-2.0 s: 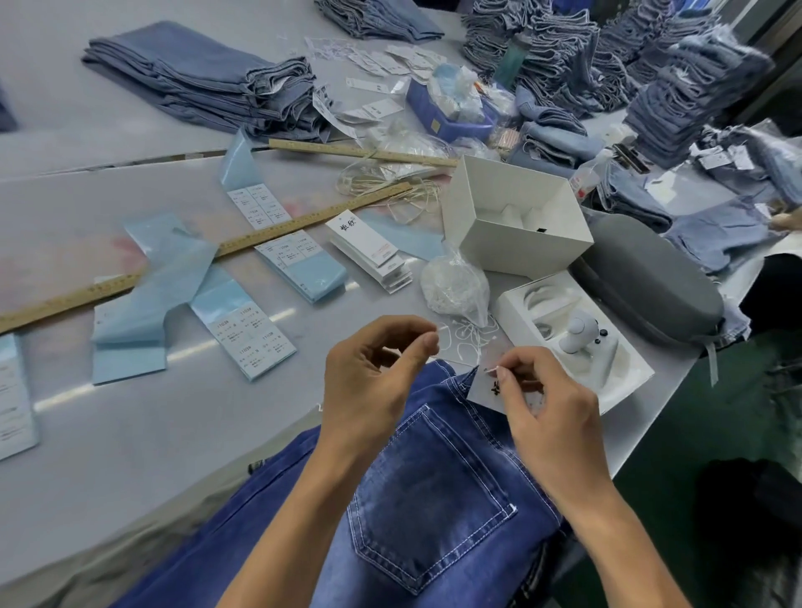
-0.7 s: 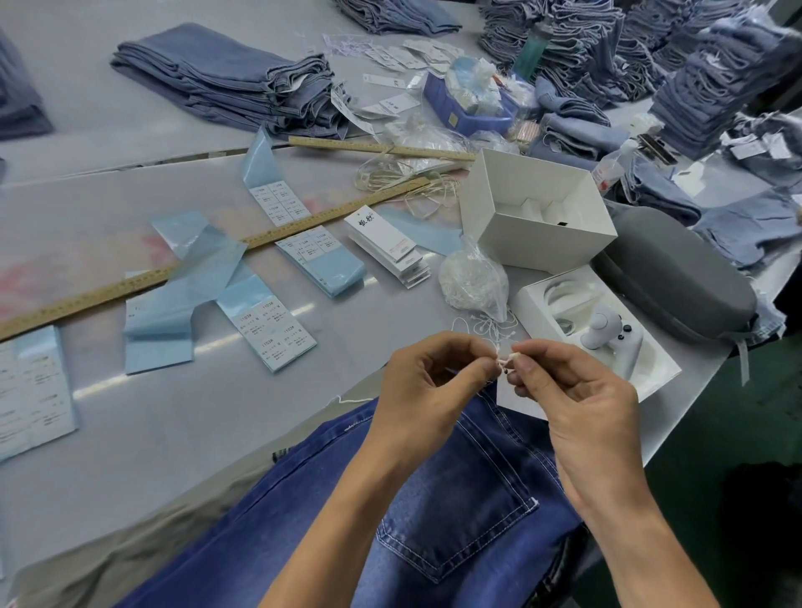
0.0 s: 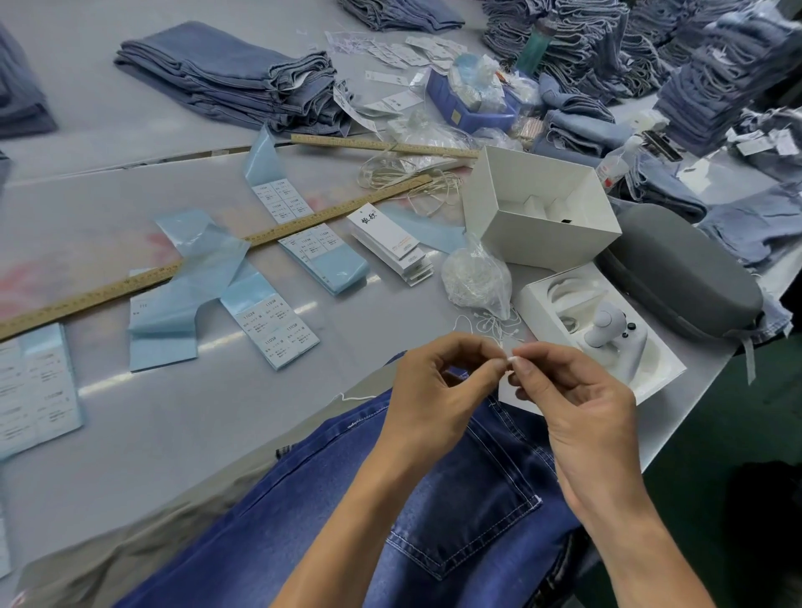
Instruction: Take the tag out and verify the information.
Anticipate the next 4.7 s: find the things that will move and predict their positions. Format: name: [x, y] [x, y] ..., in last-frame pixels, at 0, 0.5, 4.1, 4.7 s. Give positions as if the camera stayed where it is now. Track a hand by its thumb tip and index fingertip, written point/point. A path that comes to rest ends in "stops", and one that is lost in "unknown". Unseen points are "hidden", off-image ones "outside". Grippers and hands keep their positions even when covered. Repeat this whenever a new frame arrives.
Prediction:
light blue jeans: hidden hidden [405, 544] [453, 559]
white tag string: hidden hidden [563, 398] [602, 538]
left hand: [502, 364]/[505, 359] [514, 390]/[501, 365] [193, 554]/[177, 524] [586, 520]/[572, 448]
right hand: [519, 362]/[520, 345] [519, 394]/[514, 372] [573, 383]/[545, 384] [609, 566]/[586, 550]

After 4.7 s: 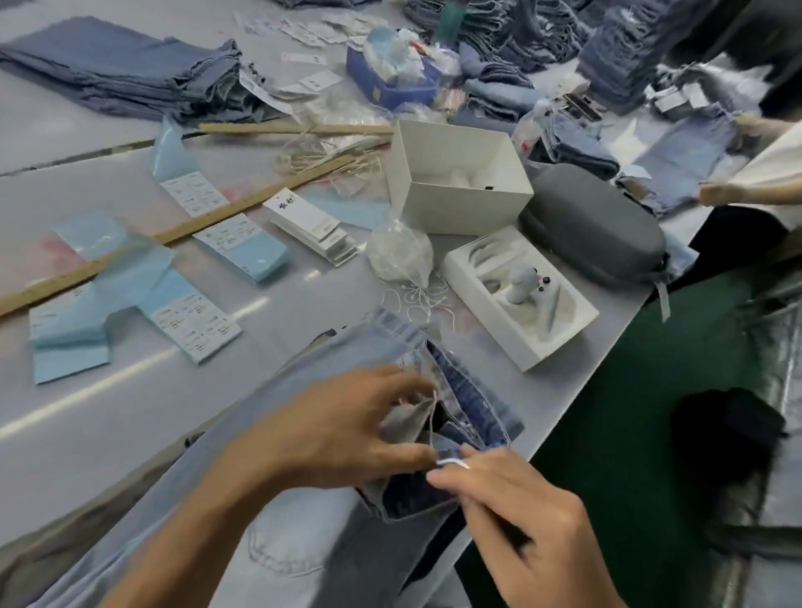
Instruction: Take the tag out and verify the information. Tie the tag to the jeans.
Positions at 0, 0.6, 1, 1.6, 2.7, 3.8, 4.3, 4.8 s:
light blue jeans: [320, 501] [333, 524] [323, 552] [328, 551] [305, 548] [268, 498] hidden hidden
left hand: [443, 449]/[444, 390] [376, 392]/[395, 383] [381, 411]/[389, 404] [381, 424]/[423, 433] [360, 474]/[406, 433] [363, 471]/[373, 475] unknown
right hand: [459, 483]/[434, 473] [442, 458]/[430, 431] [392, 464]/[400, 444] [421, 475]/[434, 442] [426, 466]/[417, 465] [413, 465]/[405, 445] unknown

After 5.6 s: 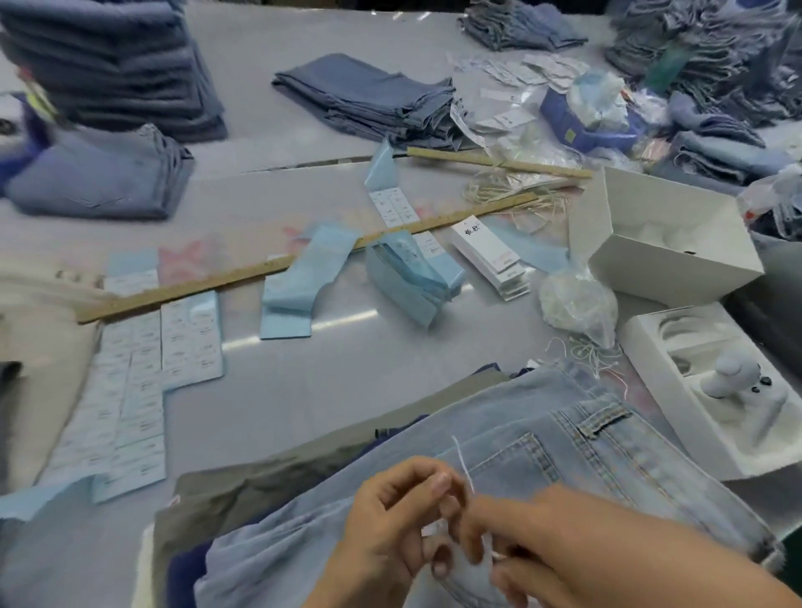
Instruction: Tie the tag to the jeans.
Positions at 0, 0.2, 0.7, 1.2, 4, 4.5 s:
white tag string: [466, 476] [465, 532] [471, 487] [443, 444] hidden hidden
left hand: [467, 499]/[466, 494] [453, 475]/[470, 466] [462, 507]/[463, 518] [403, 473]/[423, 455] unknown
right hand: [483, 545]/[445, 536] [455, 540]/[426, 533] [505, 449]/[496, 465] [463, 473]/[439, 396] unknown

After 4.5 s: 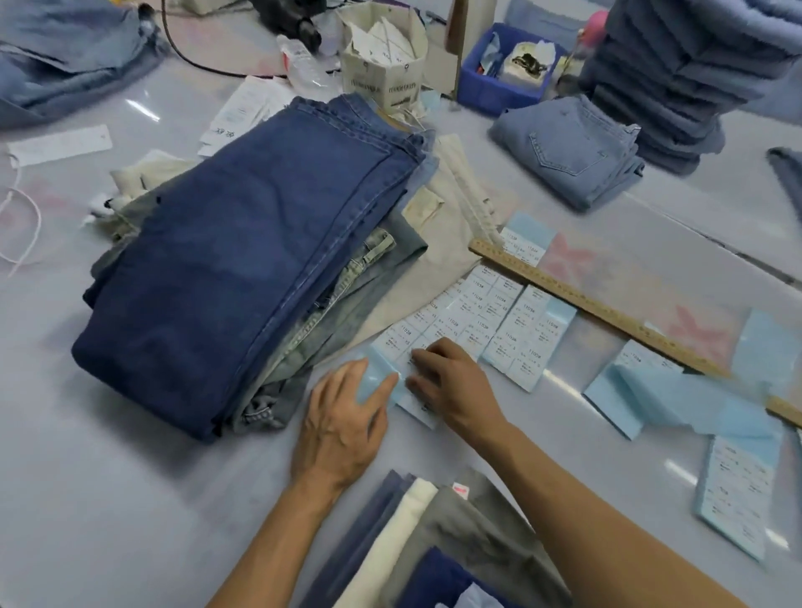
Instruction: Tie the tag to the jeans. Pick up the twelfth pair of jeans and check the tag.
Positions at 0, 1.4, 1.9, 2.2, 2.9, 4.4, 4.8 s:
white tag string: hidden [637, 488] outside outside outside outside hidden
printed size sticker: [416, 386] [587, 414] outside outside outside outside outside
left hand: [376, 404]/[385, 373] [391, 414]/[406, 404] outside outside outside outside outside
right hand: [411, 380]/[417, 371] [588, 433]/[592, 439] outside outside outside outside outside

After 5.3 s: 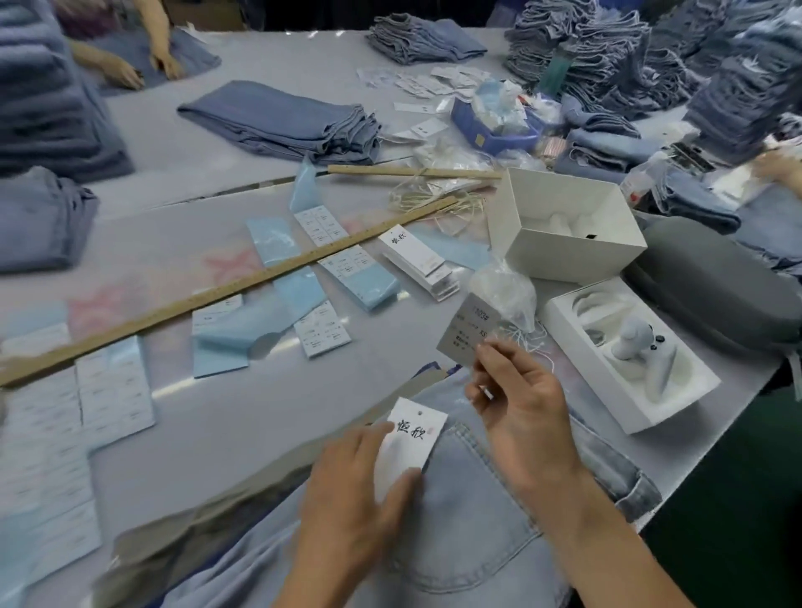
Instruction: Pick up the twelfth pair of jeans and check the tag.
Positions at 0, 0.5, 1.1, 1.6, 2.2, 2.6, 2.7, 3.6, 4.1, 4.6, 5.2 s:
white hang tag: [403, 451] [394, 440] [388, 442] [363, 548] [359, 571] [366, 567] [395, 562] [53, 417] [511, 404] outside [532, 377]
white tag string: hidden hidden hidden hidden hidden [382, 428] [403, 434] [455, 415] [484, 404] [691, 338] [493, 399]
printed size sticker: [469, 330] [407, 419] [396, 448] [376, 505] [388, 537] [401, 532] [425, 531] hidden hidden hidden hidden
left hand: [414, 468]/[390, 420] [365, 407]/[367, 405] [393, 430]/[387, 406] [344, 438]/[346, 458] [361, 465]/[375, 437] [362, 466]/[380, 425] [351, 471]/[375, 424] [217, 407]/[223, 408] [448, 392]/[443, 392] [519, 396]/[507, 400] [487, 403]/[497, 390]
right hand: [477, 354]/[475, 347] [427, 430]/[424, 434] [405, 447]/[413, 449] [428, 449]/[398, 426] [384, 438]/[374, 429] [385, 432]/[374, 421] [385, 435]/[372, 425] [384, 432]/[373, 392] [503, 406]/[504, 398] [598, 392]/[597, 390] [502, 405]/[499, 397]

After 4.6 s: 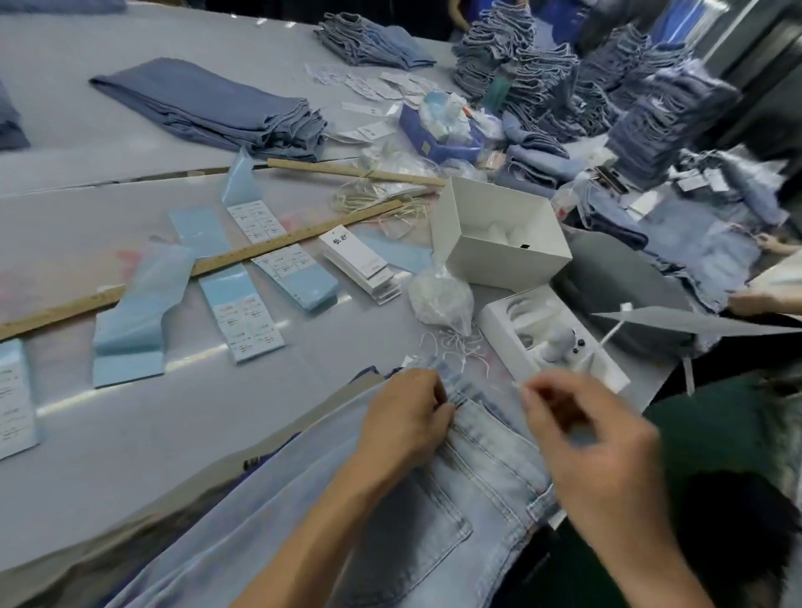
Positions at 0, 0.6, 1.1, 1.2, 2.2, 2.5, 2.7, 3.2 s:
light blue jeans: [370, 520] [351, 545] stops
white hang tag: [695, 322] [461, 381] [455, 375] [462, 361] [461, 368] [471, 362] [465, 362] [463, 363]
white tag string: [599, 343] [425, 403] [377, 359] [382, 358] [450, 389] [443, 401] [448, 407] [442, 403]
left hand: [452, 400]/[441, 403] [419, 408]/[429, 395] [335, 343]/[340, 340] [338, 335]/[344, 335] [440, 384]/[441, 378] [431, 394]/[443, 381] [437, 402]/[433, 379] [444, 401]/[426, 377]
right hand: [519, 395]/[518, 393] [434, 410]/[430, 401] [505, 361]/[499, 344] [480, 366]/[474, 349] [458, 412]/[456, 401] [445, 416]/[442, 394] [460, 402]/[458, 385] [450, 403]/[445, 386]

